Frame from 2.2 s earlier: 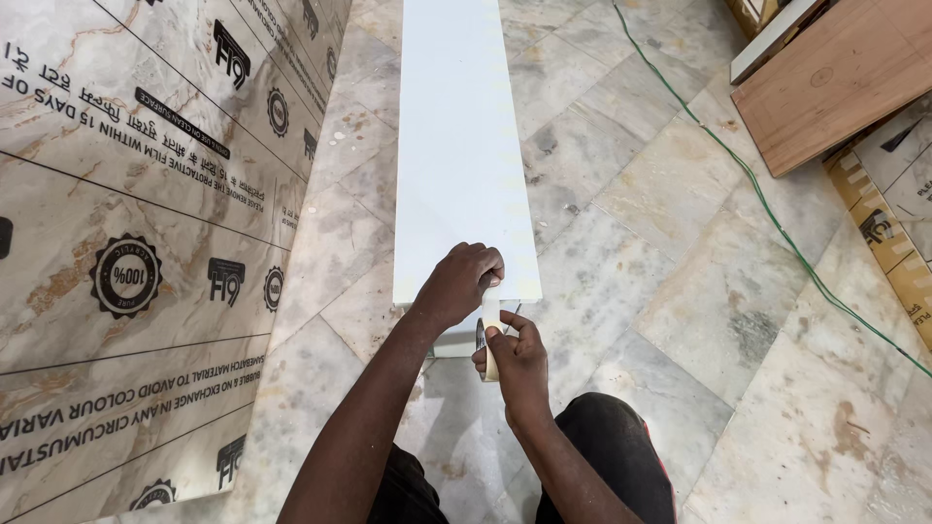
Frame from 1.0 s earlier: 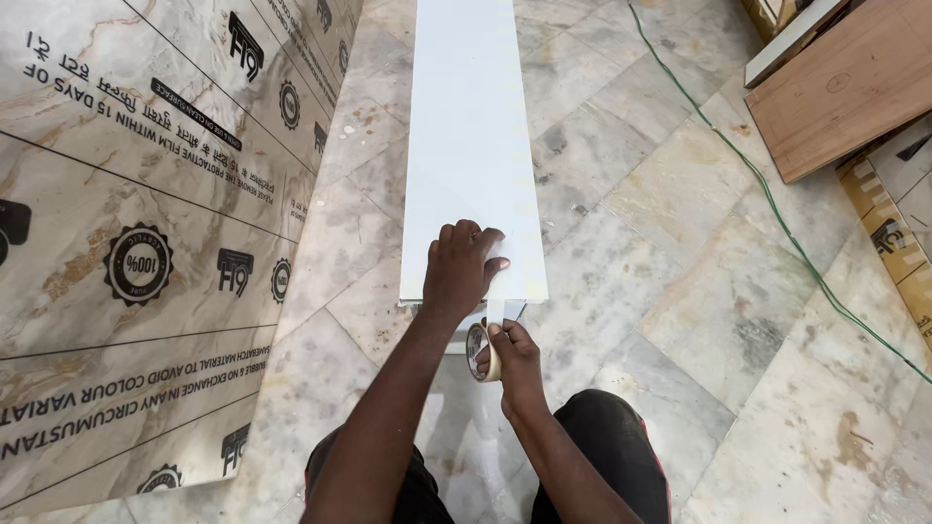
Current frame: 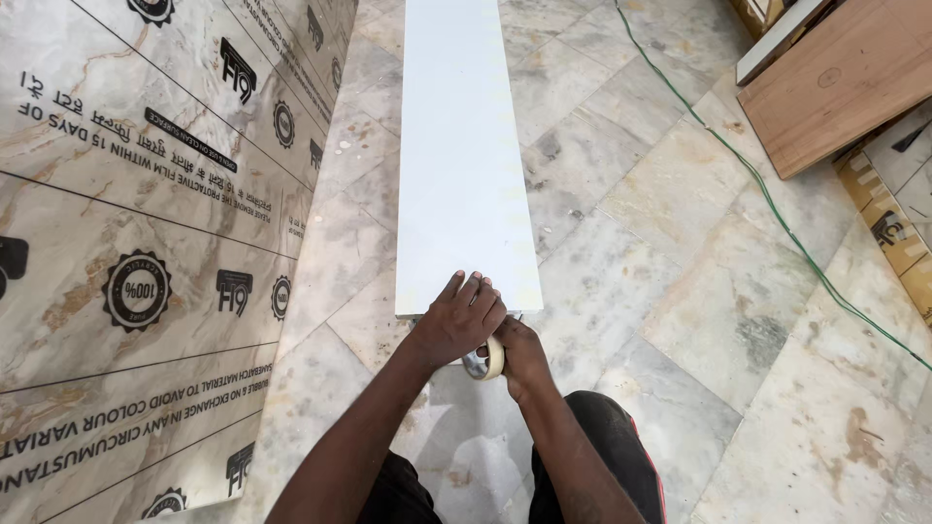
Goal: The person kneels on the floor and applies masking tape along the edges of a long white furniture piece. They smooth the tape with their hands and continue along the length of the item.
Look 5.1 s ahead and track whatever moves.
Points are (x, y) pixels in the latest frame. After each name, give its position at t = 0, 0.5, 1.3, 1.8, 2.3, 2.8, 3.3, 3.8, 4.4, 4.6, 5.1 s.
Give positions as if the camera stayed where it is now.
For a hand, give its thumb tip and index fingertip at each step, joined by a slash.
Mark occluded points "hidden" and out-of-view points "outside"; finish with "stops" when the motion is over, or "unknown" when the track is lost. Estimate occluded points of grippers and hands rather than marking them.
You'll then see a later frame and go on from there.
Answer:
cream masking tape roll: (485, 358) (453, 373) (449, 422) (483, 432) (481, 433) (481, 391) (463, 356) (463, 349) (457, 346) stops
left hand: (489, 311)/(492, 297) (488, 308)/(490, 296) (489, 306)/(498, 287) (534, 313)/(509, 290) (527, 316)/(501, 284) (481, 360)/(469, 341) (460, 311)/(453, 315) (464, 284)/(458, 286) stops
right hand: (494, 322)/(482, 323) (475, 340)/(472, 341) (448, 389)/(443, 388) (483, 400)/(479, 400) (476, 407)/(476, 403) (475, 383)/(475, 357) (464, 352)/(493, 321) (465, 328)/(469, 316) stops

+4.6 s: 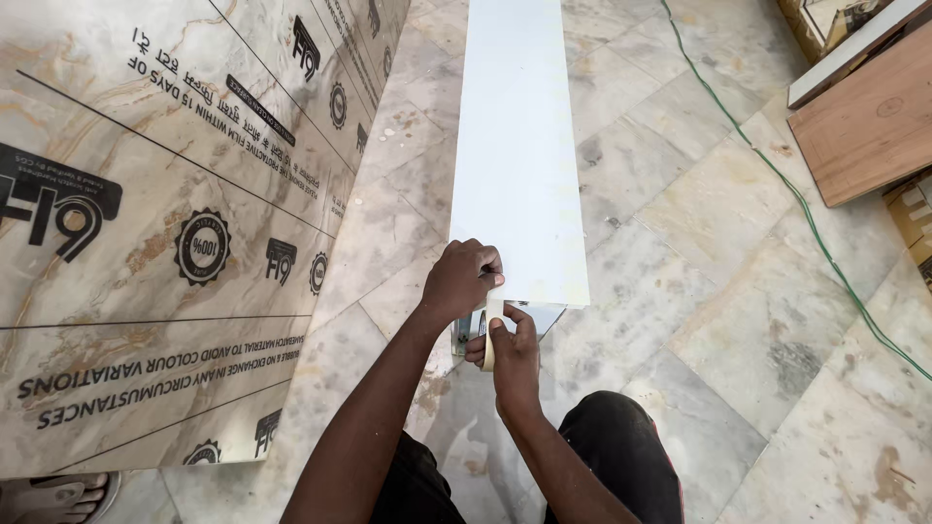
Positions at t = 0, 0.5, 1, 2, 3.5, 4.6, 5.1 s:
cream masking tape roll: (488, 341) (485, 341) (480, 353) (481, 358) (487, 400) hidden hidden
left hand: (501, 280)/(494, 277) (499, 281)/(492, 278) (502, 289)/(484, 259) (498, 314)/(498, 283) (491, 311)/(503, 287) unknown
right hand: (496, 321)/(497, 310) (496, 323)/(497, 308) (492, 328)/(487, 323) (492, 323)/(483, 337) (504, 371)/(493, 372) (568, 469)/(545, 455) (548, 490)/(549, 472)

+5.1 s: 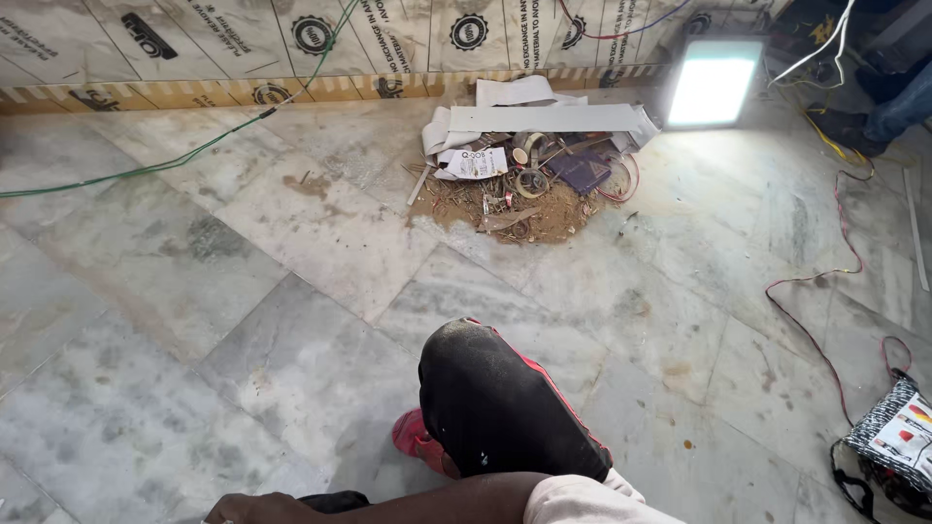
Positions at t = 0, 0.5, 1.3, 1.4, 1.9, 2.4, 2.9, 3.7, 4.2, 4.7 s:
cream masking tape roll: hidden (242, 492) (330, 346) (324, 363) (360, 340) (350, 359) (355, 310) (286, 412) outside hidden
thin masking tape roll: (532, 183) (532, 183) (532, 183) (532, 183) (532, 183) (500, 170) (424, 208) (333, 331) outside hidden
right hand: outside outside/(207, 500) (424, 324)/(393, 302) (470, 257)/(448, 243) (535, 172)/(533, 165) (510, 175)/(508, 165) (440, 222)/(435, 217) (345, 328)/(340, 327) outside unknown

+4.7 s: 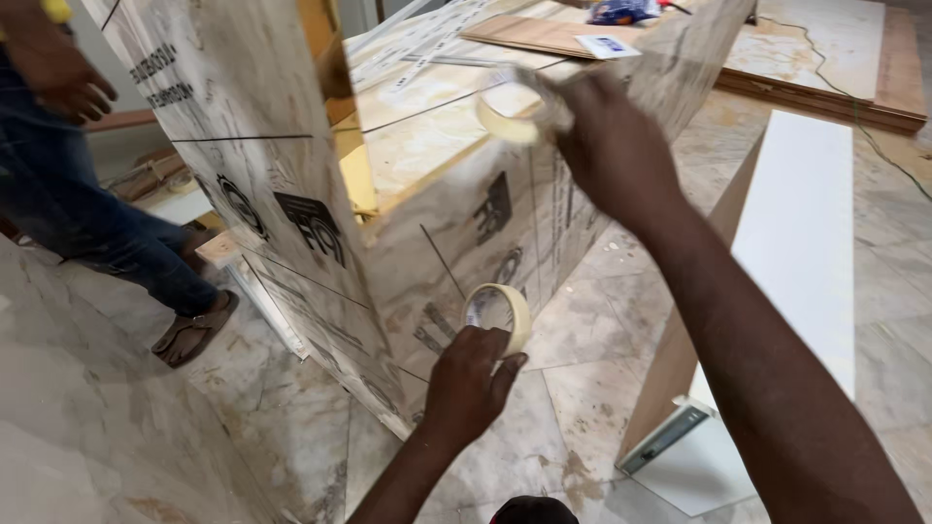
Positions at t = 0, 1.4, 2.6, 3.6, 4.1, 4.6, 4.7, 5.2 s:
cream masking tape roll: (497, 320) outside outside outside outside outside outside outside
long white-fronted wooden drawer: (786, 255) (786, 255) (810, 338) (830, 354) (844, 336) (836, 329) (836, 337) (819, 330)
left hand: (520, 356)/(503, 342) (679, 452)/(661, 431) (695, 467)/(674, 445) (732, 485)/(694, 471) (777, 473)/(743, 465) (790, 472)/(759, 468) (795, 464)/(766, 464) (797, 434)/(769, 446)
right hand: (559, 143)/(560, 106) outside outside outside outside outside outside outside

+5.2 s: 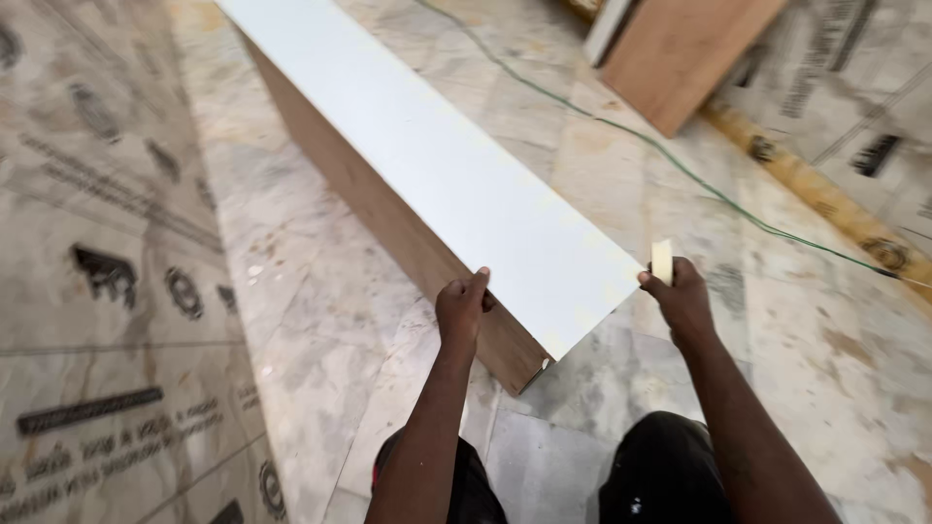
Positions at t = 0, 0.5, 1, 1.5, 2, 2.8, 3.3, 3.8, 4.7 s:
cream masking tape roll: (661, 263) (658, 273) (657, 268) (658, 270) (660, 287) (593, 284) (602, 275) (588, 274) (590, 275)
long white-fronted wooden drawer: (422, 167) (408, 164) (398, 162) (404, 158) (413, 157) (413, 164) (421, 155) (429, 157) (426, 178)
left hand: (486, 269)/(481, 297) (526, 343)/(511, 330) (522, 333)/(514, 337) (534, 339)/(517, 335) (541, 341)/(522, 333) (509, 270)/(508, 261) (516, 272)/(511, 267) (503, 234)/(500, 247) (425, 194)/(416, 213)
right hand: (640, 276)/(652, 272) (635, 282)/(653, 281) (634, 280)/(652, 280) (635, 278)/(652, 281) (636, 293)/(650, 295) (568, 302)/(584, 287) (574, 298)/(587, 284) (561, 298)/(571, 287) (564, 301)/(578, 287)

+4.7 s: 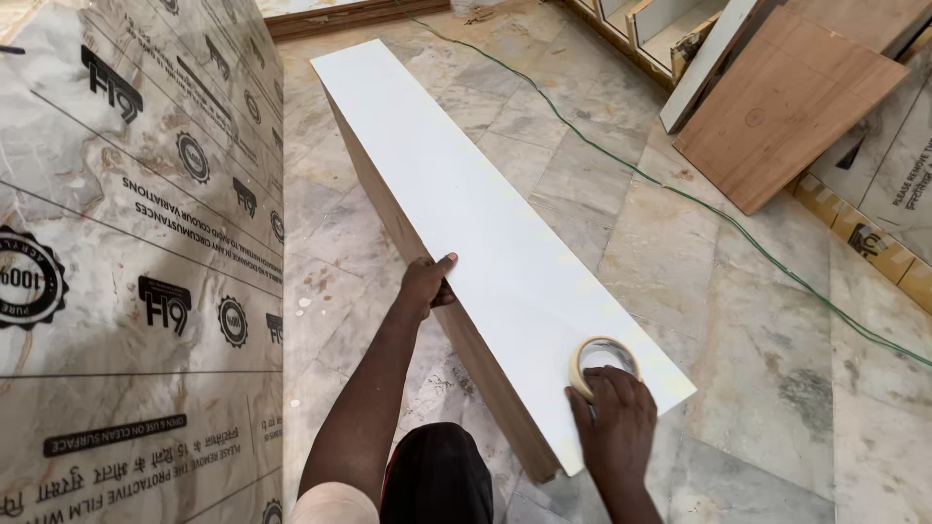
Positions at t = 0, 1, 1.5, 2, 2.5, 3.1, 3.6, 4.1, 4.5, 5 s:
cream masking tape roll: (604, 370) outside outside outside outside outside outside outside outside outside
long white-fronted wooden drawer: (466, 233) (520, 277) (549, 308) stops
left hand: (455, 254)/(447, 271) (618, 385)/(610, 389) (735, 521)/(713, 523) outside outside outside outside outside outside outside
right hand: (572, 393)/(589, 380) (887, 515)/(925, 510) outside outside outside outside outside outside outside outside

